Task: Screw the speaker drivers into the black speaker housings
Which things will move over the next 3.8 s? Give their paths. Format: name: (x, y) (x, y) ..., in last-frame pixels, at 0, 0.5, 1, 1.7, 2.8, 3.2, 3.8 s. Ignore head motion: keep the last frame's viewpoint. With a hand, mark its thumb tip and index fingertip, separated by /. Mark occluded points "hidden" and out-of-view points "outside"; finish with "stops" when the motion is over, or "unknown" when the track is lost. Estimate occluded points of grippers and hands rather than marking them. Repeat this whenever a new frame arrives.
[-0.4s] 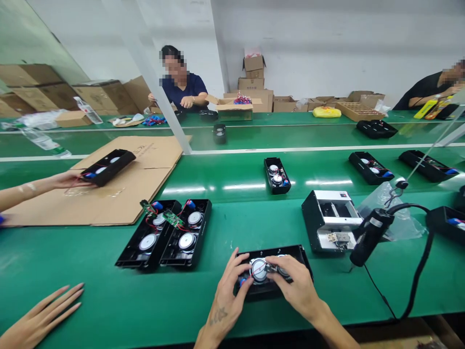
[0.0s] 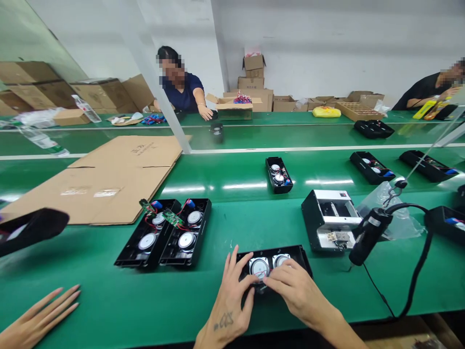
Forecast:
black speaker housing with two drivers: (272, 269) (274, 270) (273, 271) (270, 255) (272, 253) (276, 269) (272, 270)
black corded electric screwdriver: (369, 238) (369, 238) (369, 238) (369, 238) (369, 238) (369, 238) (385, 247)
left hand: (247, 287)/(260, 277) (250, 291)/(259, 283) (254, 291)/(263, 285) (260, 278)/(253, 266) (263, 267)/(250, 258) (260, 295)/(258, 289) (262, 293)/(256, 287)
right hand: (276, 282)/(262, 282) (275, 284)/(271, 294) (274, 288)/(267, 295) (269, 264)/(259, 257) (262, 261)/(258, 249) (328, 252)/(334, 237) (363, 239)/(370, 240)

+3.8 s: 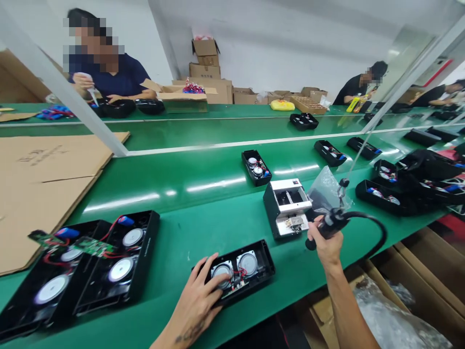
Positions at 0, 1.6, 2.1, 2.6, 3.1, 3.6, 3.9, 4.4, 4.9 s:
black speaker housing with two drivers: (237, 274) (245, 264) (250, 266) (240, 272) (234, 275) (232, 275) (239, 270) stops
black corded electric screwdriver: (327, 227) hidden hidden (332, 293) (319, 243) (328, 240) (342, 214) (319, 232) (304, 259)
left hand: (228, 302)/(219, 299) (241, 290)/(242, 281) (238, 286)/(246, 276) (230, 298)/(224, 297) (244, 292)/(245, 281) (244, 285)/(247, 280) (251, 280)/(250, 280) (255, 281)/(250, 285) (255, 281)/(250, 285)

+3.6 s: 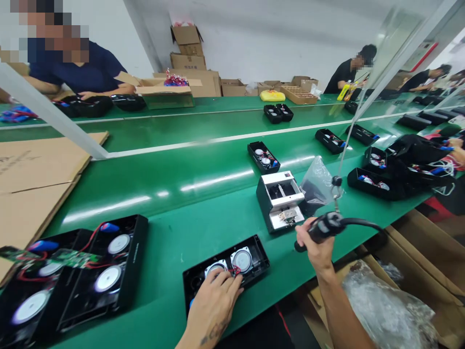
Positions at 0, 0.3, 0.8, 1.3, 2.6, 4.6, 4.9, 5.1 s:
black speaker housing with two drivers: (227, 272) (233, 268) (234, 268) (231, 269) (232, 269) (280, 155) stops
black speaker housing with two drivers: (108, 269) (108, 269) (108, 269) (108, 269) (108, 269) hidden hidden (233, 279)
black corded electric screwdriver: (320, 231) (333, 204) (310, 224) (295, 253) (275, 292) (297, 214) stops
left hand: (239, 280)/(243, 275) (246, 275)/(246, 275) (251, 276)/(246, 279) (251, 276)/(246, 279) (247, 274)/(248, 281) unknown
right hand: (300, 225)/(308, 225) (307, 197)/(317, 196) (286, 226)/(293, 219) (266, 254)/(272, 246) (242, 283)/(249, 283) unknown

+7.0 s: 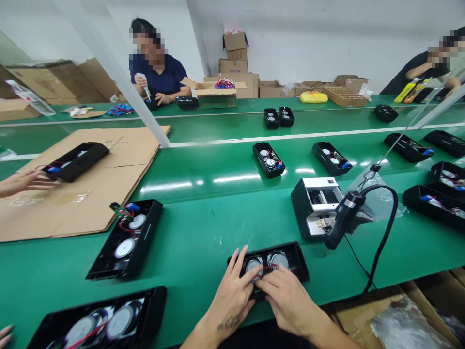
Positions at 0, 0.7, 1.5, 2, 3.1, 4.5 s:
black speaker housing with two drivers: (268, 268) (266, 251) (266, 252) (267, 252) (262, 248) (269, 267)
left hand: (258, 297)/(259, 283) (258, 270)/(242, 260) (258, 273)/(244, 264) (256, 277)/(248, 267) (256, 262)/(246, 256) (259, 294)/(254, 286)
right hand: (269, 296)/(253, 288) (259, 265)/(252, 252) (260, 266)/(252, 253) (260, 270)/(250, 255) (256, 260)/(257, 249) (338, 220)/(343, 213)

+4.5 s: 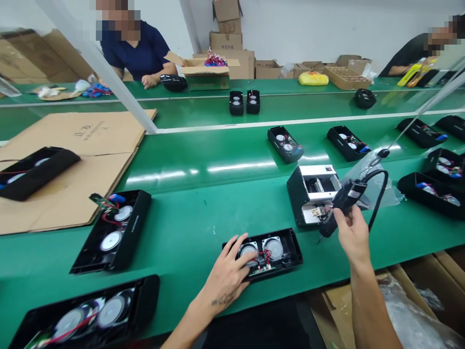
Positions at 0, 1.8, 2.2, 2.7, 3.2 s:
black corded electric screwdriver: (342, 207) (299, 265) (446, 233) (365, 215) (392, 203)
left hand: (253, 281)/(248, 274) (264, 275)/(263, 264) (263, 276)/(255, 269) (263, 274)/(253, 267) (262, 272)/(252, 267)
right hand: (334, 209)/(340, 202) (256, 273)/(267, 256) (459, 214)/(450, 202) (339, 210)/(351, 202) (362, 193)/(375, 192)

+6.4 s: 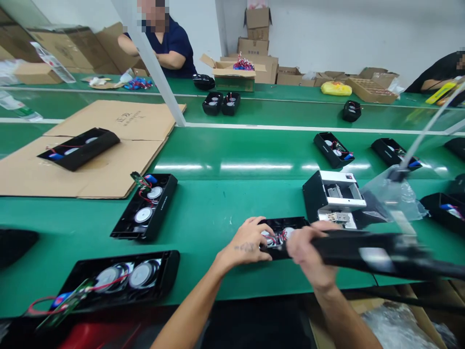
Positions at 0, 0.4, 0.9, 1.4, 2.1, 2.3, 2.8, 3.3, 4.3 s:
black speaker housing with two drivers: (280, 238) (281, 229) (279, 245) (280, 244) (276, 246) (276, 246) (278, 246) (276, 247) (280, 245)
black corded electric screwdriver: hidden (376, 240) (368, 238) (365, 243) (424, 246) (430, 217) (419, 252) (377, 255) (395, 265)
left hand: (271, 259)/(270, 251) (269, 242)/(267, 230) (270, 267)/(266, 261) (290, 267)/(288, 259) (287, 258)/(291, 257) (287, 258)/(290, 256) (288, 260)/(289, 258) (288, 260)/(289, 260) (294, 260)/(294, 262)

